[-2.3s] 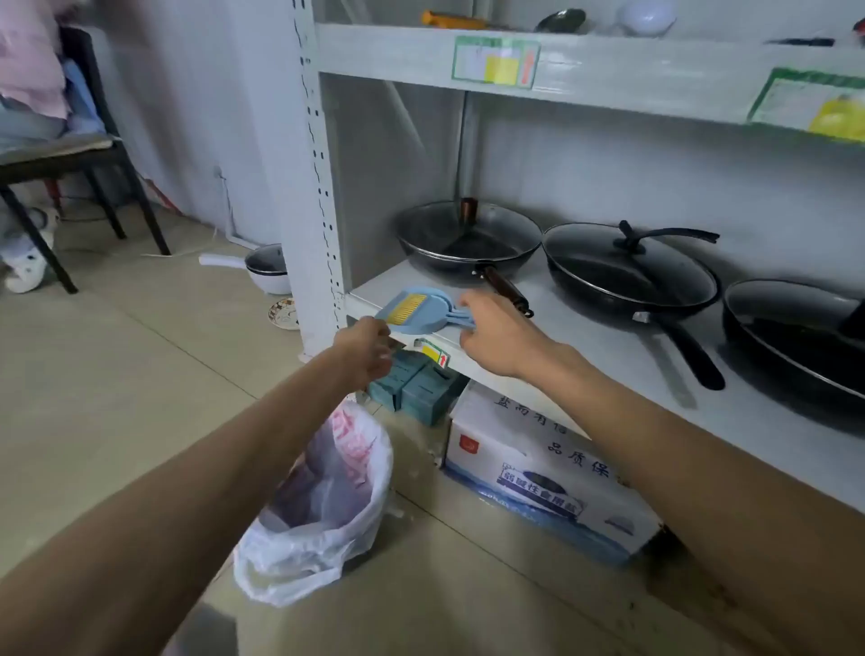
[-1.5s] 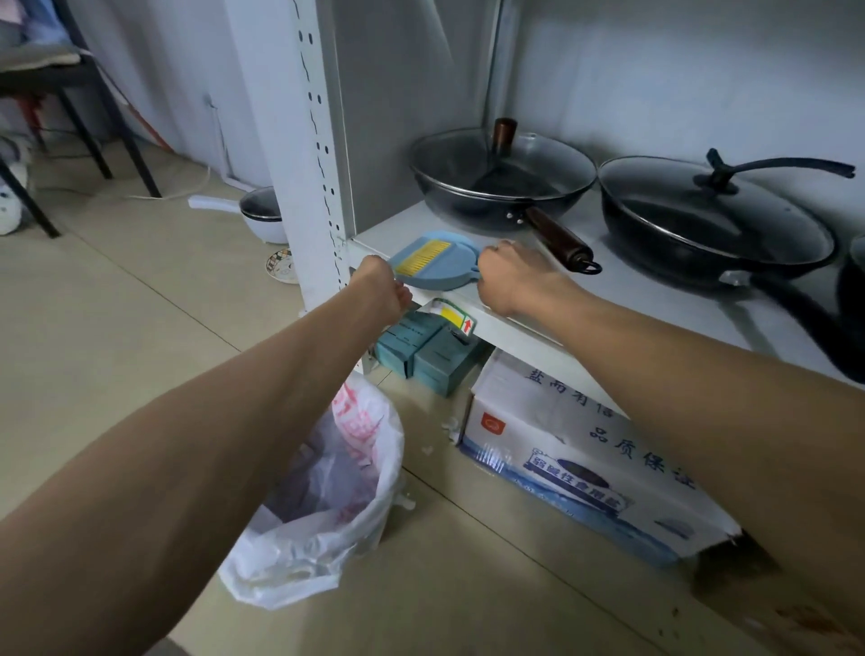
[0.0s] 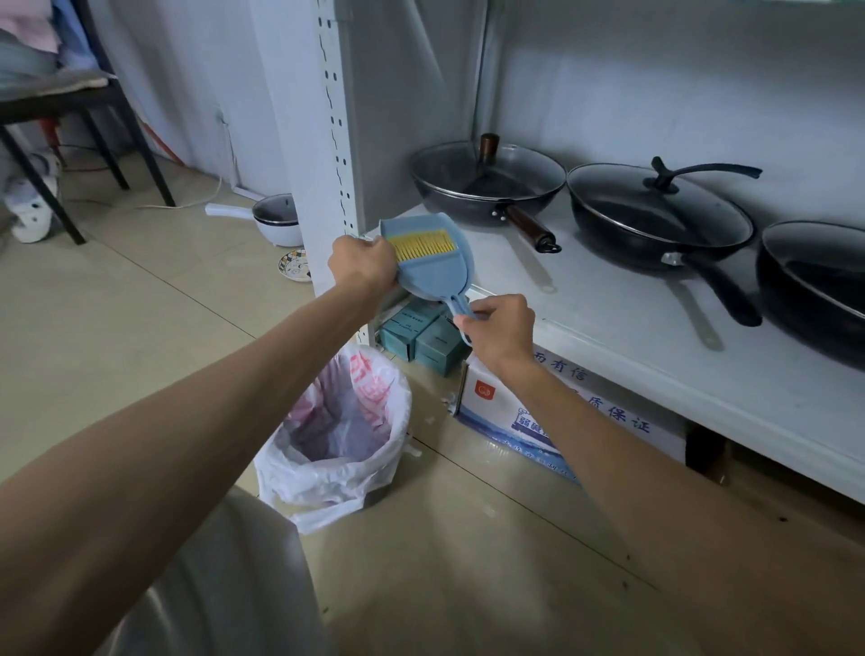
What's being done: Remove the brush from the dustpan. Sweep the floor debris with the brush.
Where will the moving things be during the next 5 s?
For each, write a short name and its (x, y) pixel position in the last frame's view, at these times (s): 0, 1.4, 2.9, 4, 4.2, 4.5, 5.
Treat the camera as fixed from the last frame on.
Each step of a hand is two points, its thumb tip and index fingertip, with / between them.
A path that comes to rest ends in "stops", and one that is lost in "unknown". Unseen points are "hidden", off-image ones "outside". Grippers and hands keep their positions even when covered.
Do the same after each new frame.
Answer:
blue hand brush with yellow bristles: (431, 262) (473, 260) (462, 353) (466, 351) (463, 358) (458, 365) (449, 366)
left hand: (375, 242)/(383, 259) (389, 259)/(391, 271) (375, 250)/(389, 252) (419, 282)/(421, 275) (469, 285)/(469, 266) (495, 306)/(503, 290) (498, 308)/(500, 272)
right hand: (458, 314)/(465, 319) (514, 317)/(507, 327) (503, 386)/(498, 393) (488, 387)/(496, 399) (482, 383)/(482, 388) (474, 385)/(479, 382) (458, 384)/(458, 385)

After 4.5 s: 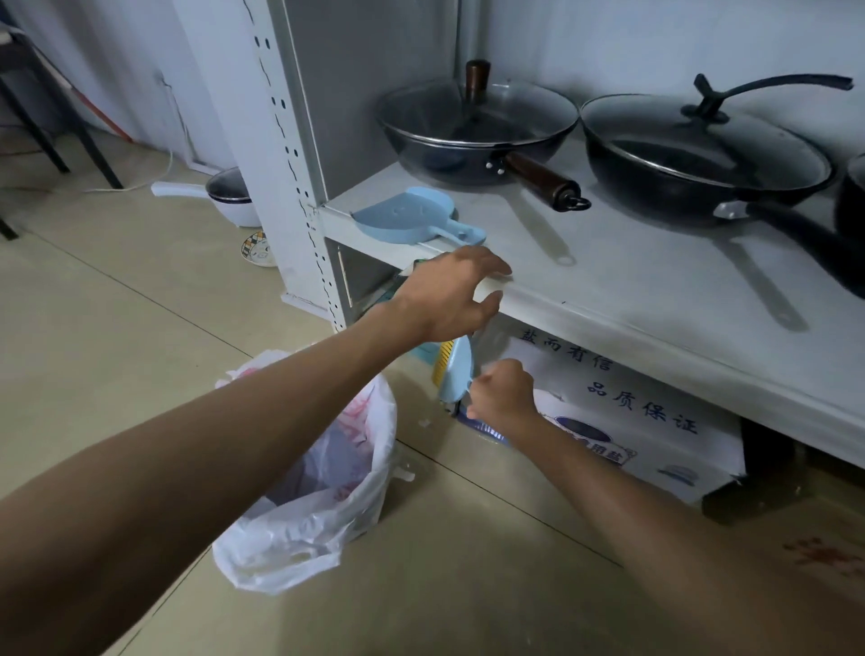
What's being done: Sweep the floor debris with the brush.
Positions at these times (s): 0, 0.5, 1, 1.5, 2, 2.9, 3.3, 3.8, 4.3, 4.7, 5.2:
blue hand brush with yellow bristles: (454, 368) (443, 366) (435, 378) (439, 391) (440, 350) (436, 427) (425, 381) (428, 420) (432, 393) (444, 417) (427, 434)
white paper scraps: hidden hidden hidden hidden hidden (441, 440) (428, 473) stops
left hand: (498, 290)/(508, 266) (502, 292)/(501, 242) (499, 287)/(503, 240) (498, 286)/(503, 239) (499, 287)/(501, 241) (499, 285)/(500, 238) (496, 290)/(497, 246) (503, 284)/(502, 238) stops
right hand: (475, 393)/(482, 389) (455, 389)/(455, 389) (442, 403)/(456, 383) (449, 392)/(452, 403) (430, 370)/(432, 364) (436, 452)/(440, 447) (427, 412)/(429, 405) (439, 448)/(439, 428) (452, 423)/(449, 411) (461, 439)/(460, 426) (456, 429)/(452, 441)

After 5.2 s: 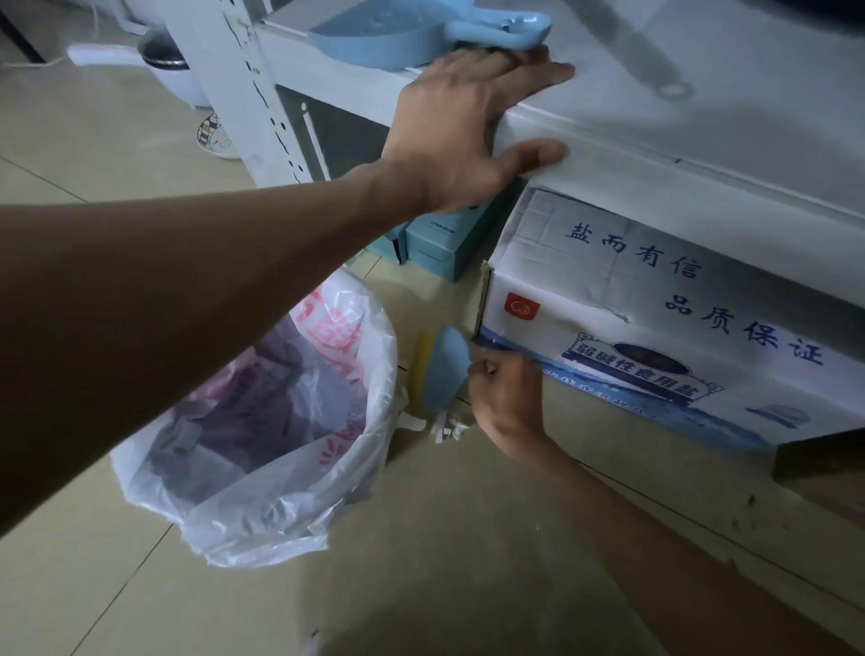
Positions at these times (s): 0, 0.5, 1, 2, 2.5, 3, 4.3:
blue hand brush with yellow bristles: (441, 369) (492, 414) (508, 401) (539, 412) (533, 416) (559, 435) (607, 453)
left hand: (563, 139)/(563, 58) (575, 138)/(566, 54) (568, 156)/(568, 64) outside outside outside outside
right hand: (479, 362)/(473, 377) (531, 417)/(538, 437) (558, 400)/(552, 421) (581, 417)/(577, 423) (580, 412)/(571, 429) (604, 442)/(599, 450) (661, 454)/(656, 474)

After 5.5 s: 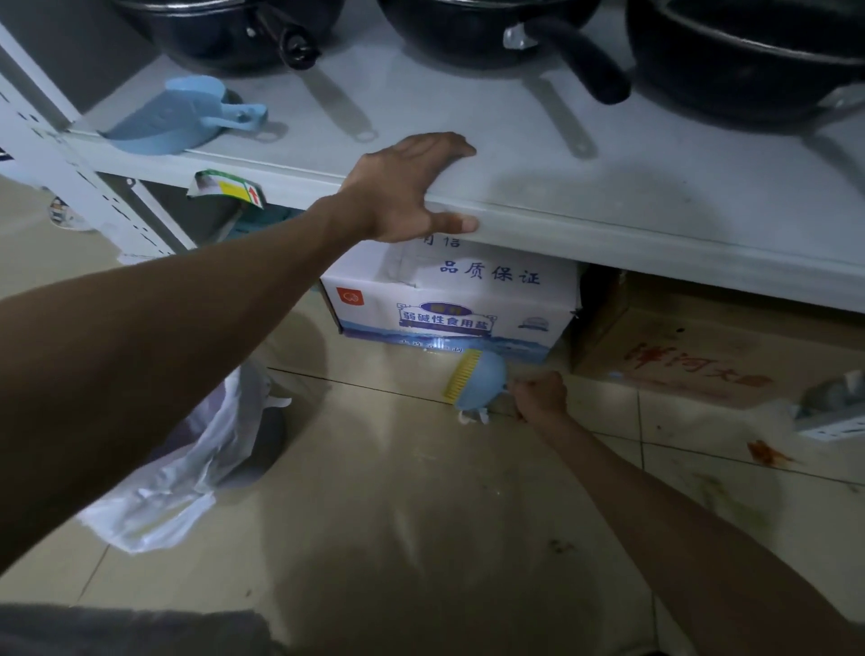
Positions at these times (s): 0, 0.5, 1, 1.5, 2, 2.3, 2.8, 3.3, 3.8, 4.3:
blue hand brush with yellow bristles: (477, 380) (429, 373) (476, 389) (461, 395) (529, 401) (574, 378) (586, 327) (586, 309) (568, 342) (580, 350)
white paper scraps: (473, 415) (467, 415) (475, 416) (522, 404) stops
left hand: (476, 220)/(472, 145) (575, 259)/(589, 174) (576, 244)/(583, 161) (579, 246)/(583, 163) (581, 248)/(584, 164) (594, 253)/(612, 164) (667, 261)/(700, 179) stops
right hand: (512, 384)/(510, 396) (462, 375)/(457, 388) (506, 392)/(503, 401) (498, 397)/(490, 412) (560, 409)/(554, 420) (589, 393)/(589, 396) (593, 353)/(587, 354) (563, 338)/(565, 327) (554, 380)/(568, 362) (573, 392)/(580, 375)

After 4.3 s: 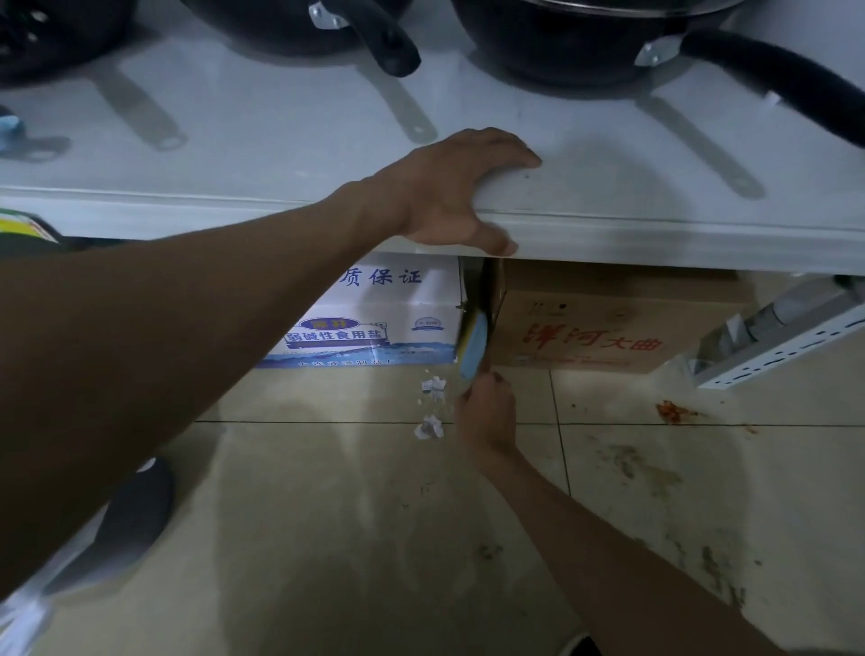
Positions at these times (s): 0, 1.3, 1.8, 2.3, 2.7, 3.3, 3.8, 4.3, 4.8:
blue hand brush with yellow bristles: (473, 344) (469, 332) (473, 312) (487, 334) (467, 329) (470, 389) (434, 386) (467, 387) (467, 415)
white paper scraps: (431, 410) (431, 410) (431, 410) (431, 410) (431, 410) (431, 410) (430, 425) (443, 428) (438, 436)
right hand: (471, 390)/(478, 370) (473, 372)/(472, 358) (467, 346)/(470, 342) (477, 379)/(484, 369) (462, 354)/(467, 349) (507, 421)/(495, 402) (472, 396)/(464, 393) (503, 404)/(492, 408) (500, 419)/(499, 433)

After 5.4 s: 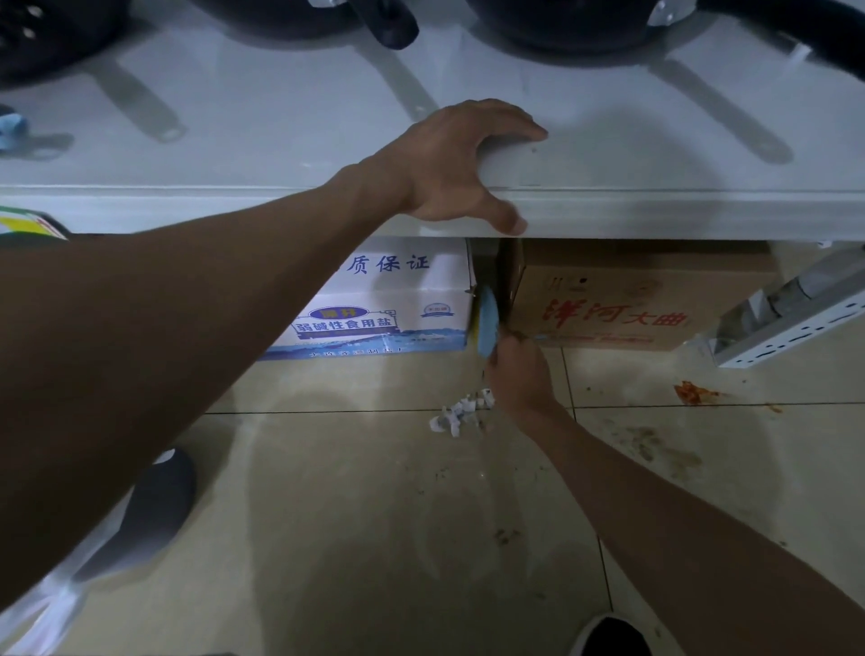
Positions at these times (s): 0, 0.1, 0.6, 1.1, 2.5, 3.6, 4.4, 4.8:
blue hand brush with yellow bristles: (485, 321) (485, 310) (493, 339) (544, 332) (761, 325) (716, 323) (730, 318) hidden
left hand: (521, 220)/(538, 128) (519, 220)/(538, 128) (521, 221)/(538, 129) (524, 222)/(538, 127) outside outside outside unknown
right hand: (493, 351)/(497, 332) (490, 339)/(494, 324) (502, 374)/(507, 363) (589, 357)/(573, 337) (795, 353)/(779, 352) (726, 346)/(719, 329) (741, 343)/(738, 320) unknown

